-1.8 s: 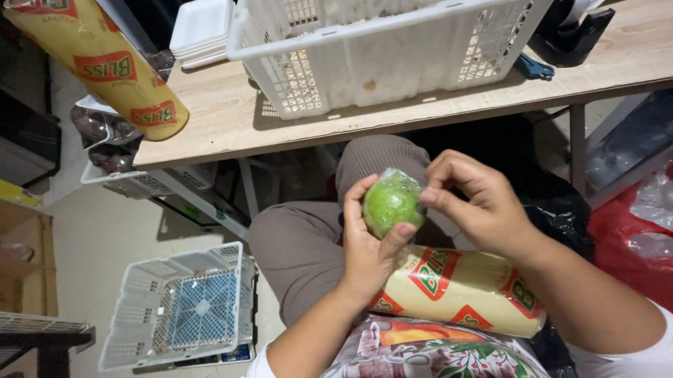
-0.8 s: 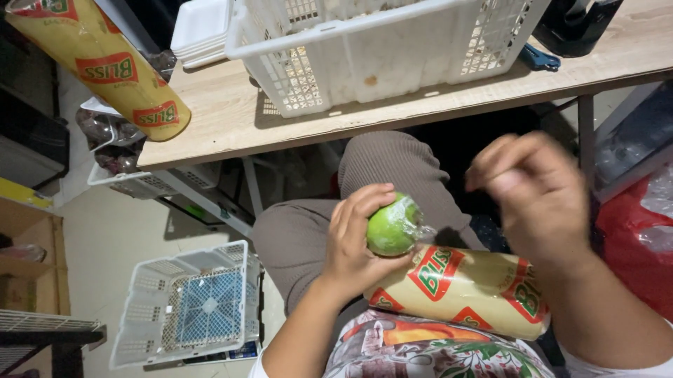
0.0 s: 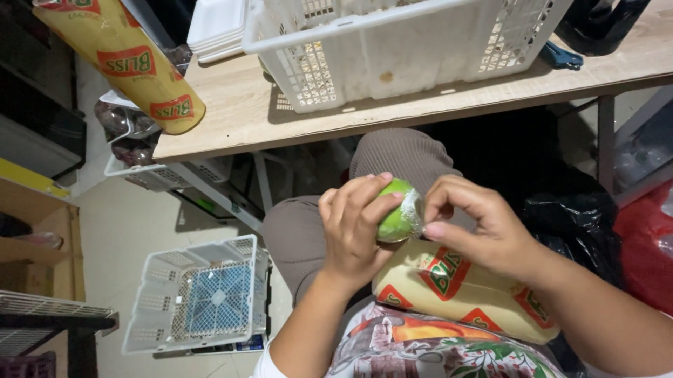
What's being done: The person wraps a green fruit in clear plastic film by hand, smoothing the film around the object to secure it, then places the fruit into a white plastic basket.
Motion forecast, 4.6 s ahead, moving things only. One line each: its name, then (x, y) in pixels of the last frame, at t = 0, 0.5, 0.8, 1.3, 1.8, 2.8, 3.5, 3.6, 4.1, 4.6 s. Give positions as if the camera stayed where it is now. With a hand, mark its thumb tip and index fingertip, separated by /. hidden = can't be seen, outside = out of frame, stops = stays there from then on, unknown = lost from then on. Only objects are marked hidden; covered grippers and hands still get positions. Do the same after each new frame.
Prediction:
green fruit in clear plastic film: (395, 212) (406, 229) (407, 224) (401, 222) (402, 217) (436, 299) (418, 205) (418, 201) (427, 196) (432, 195)
left hand: (412, 223)/(399, 195) (430, 254)/(405, 202) (431, 259)/(404, 199) (429, 252)/(396, 192) (430, 247)/(396, 186) (445, 285)/(440, 278) (388, 200)/(386, 194) (388, 196)/(384, 188) (394, 192)/(390, 185) (399, 193)/(424, 188)
right hand: (432, 225)/(430, 223) (436, 211)/(428, 207) (467, 201)/(464, 202) (450, 207)/(441, 177) (482, 184)/(476, 179) (423, 269)/(428, 274) (422, 226)/(415, 172) (413, 229)/(423, 165) (399, 232)/(438, 182) (407, 231)/(439, 186)

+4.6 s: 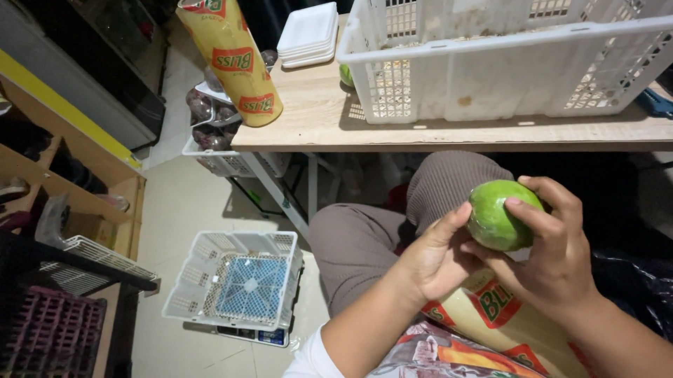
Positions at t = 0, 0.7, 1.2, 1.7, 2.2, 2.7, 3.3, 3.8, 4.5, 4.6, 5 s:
green fruit in clear plastic film: (504, 215) (490, 218) (494, 227) (491, 230) (492, 231) (489, 229) (481, 230) (470, 227) (474, 237) (486, 230) (498, 228)
left hand: (468, 208)/(492, 208) (452, 201)/(523, 220) (458, 205)/(523, 224) (456, 209)/(517, 227) (457, 209)/(518, 227) (457, 206)/(519, 228) (451, 207)/(512, 231) (442, 206)/(512, 223) (455, 212)/(504, 227) (468, 215)/(503, 222) (503, 231)/(485, 202)
right hand: (470, 248)/(517, 205) outside outside outside outside outside outside outside outside outside (547, 234)/(551, 167)

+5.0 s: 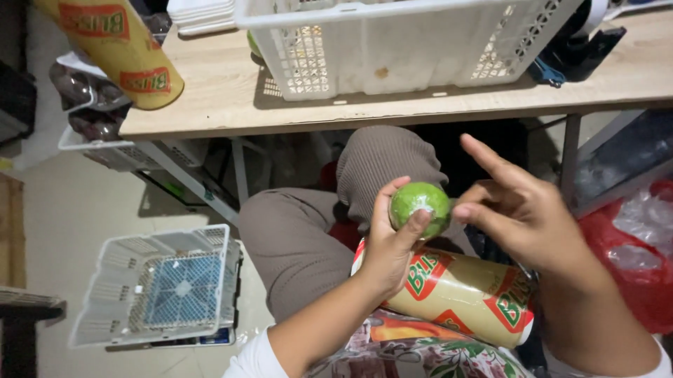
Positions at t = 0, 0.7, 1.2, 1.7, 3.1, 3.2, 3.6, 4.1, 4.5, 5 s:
green fruit in clear plastic film: (420, 210) (414, 207) (402, 211) (402, 208) (415, 208) stops
left hand: (423, 214)/(407, 183) (397, 224)/(396, 182) (398, 209)/(380, 187) (402, 211)/(379, 186) (419, 238)/(396, 176) (423, 242)/(395, 178) (422, 234)/(396, 183) (414, 228)/(396, 184) (416, 229)/(401, 186) (419, 229)/(394, 182)
right hand: (463, 214)/(463, 146) (432, 219)/(437, 182) (418, 221)/(434, 181) (419, 220)/(438, 192) (474, 195)/(467, 195) (470, 194)/(463, 185) (470, 190)/(473, 183) (490, 190)/(513, 182) (475, 202)/(495, 197) (472, 194)/(497, 186)

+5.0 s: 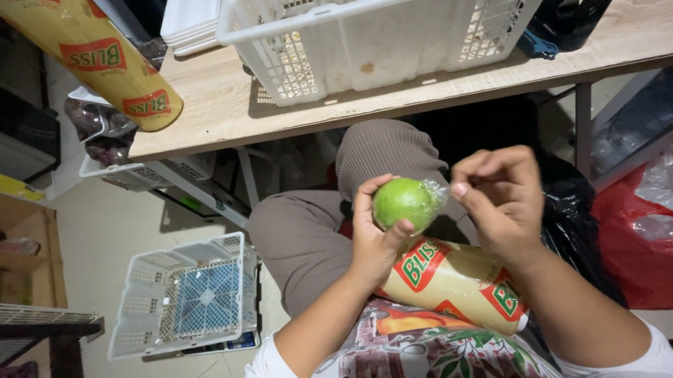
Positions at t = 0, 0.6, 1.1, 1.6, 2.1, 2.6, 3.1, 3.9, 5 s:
green fruit in clear plastic film: (404, 207) (400, 205) (398, 207) (398, 207) (424, 244) (426, 228) (410, 198) (411, 196) (424, 194)
left hand: (409, 223)/(385, 178) (397, 215)/(384, 180) (397, 214)/(386, 183) (399, 216)/(379, 181) (440, 238)/(446, 192) (412, 200)/(436, 217) (381, 172)/(386, 167) (379, 174)/(376, 167) (399, 187)/(391, 180)
right hand: (460, 183)/(483, 172) (458, 178)/(478, 166) (439, 200)/(438, 188) (449, 203)/(459, 136) (423, 214)/(421, 213) (446, 169)/(399, 168) (402, 240)/(415, 159) (407, 236)/(408, 159) (408, 224)/(425, 170)

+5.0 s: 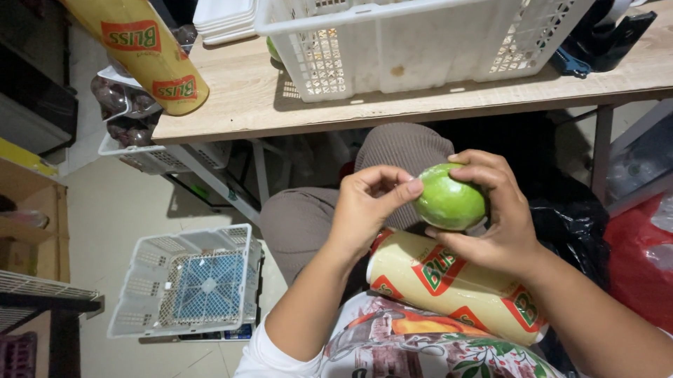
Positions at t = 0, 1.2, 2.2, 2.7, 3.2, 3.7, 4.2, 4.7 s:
green fruit in clear plastic film: (450, 196) (446, 201) (423, 207) (430, 218) (428, 218) (429, 217) (427, 216) (433, 205)
left hand: (425, 187)/(416, 180) (418, 203)/(416, 197) (395, 195)/(454, 203) (402, 205)/(459, 214) (399, 204)/(457, 215) (400, 203)/(458, 213) (399, 202)/(454, 210) (415, 198)/(452, 194)
right hand: (431, 225)/(455, 172) (430, 236)/(447, 174) outside (627, 9)/(632, 14) (647, 20)/(648, 16) (632, 29)/(639, 32) (632, 27)/(626, 42) (572, 79)/(570, 84)

